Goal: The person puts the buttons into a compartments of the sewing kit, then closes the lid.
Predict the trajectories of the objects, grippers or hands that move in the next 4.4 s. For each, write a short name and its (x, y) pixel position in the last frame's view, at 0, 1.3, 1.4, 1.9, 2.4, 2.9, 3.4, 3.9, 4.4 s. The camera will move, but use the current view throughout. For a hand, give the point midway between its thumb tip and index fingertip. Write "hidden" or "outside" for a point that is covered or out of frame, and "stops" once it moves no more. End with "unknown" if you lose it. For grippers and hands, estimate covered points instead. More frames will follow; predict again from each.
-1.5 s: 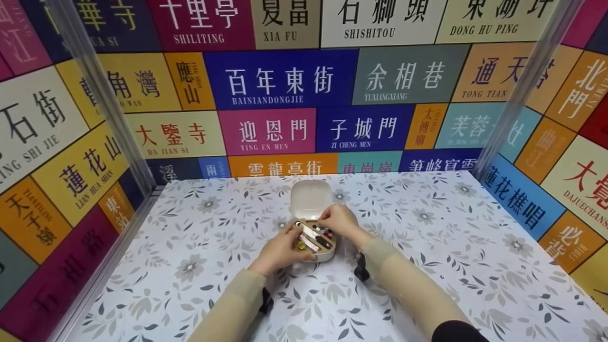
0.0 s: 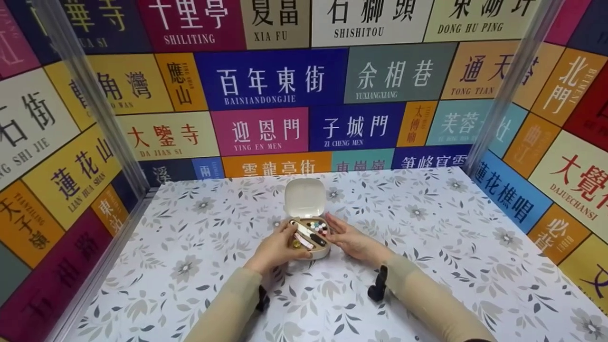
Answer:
white sewing kit lid: (305, 197) (305, 197) (305, 197) (306, 197) (307, 198) (307, 207) (310, 217) (309, 228) (308, 230)
left hand: (310, 232) (297, 175) (297, 170) (302, 176) (302, 178) (302, 193) (305, 213) (306, 230) (307, 236)

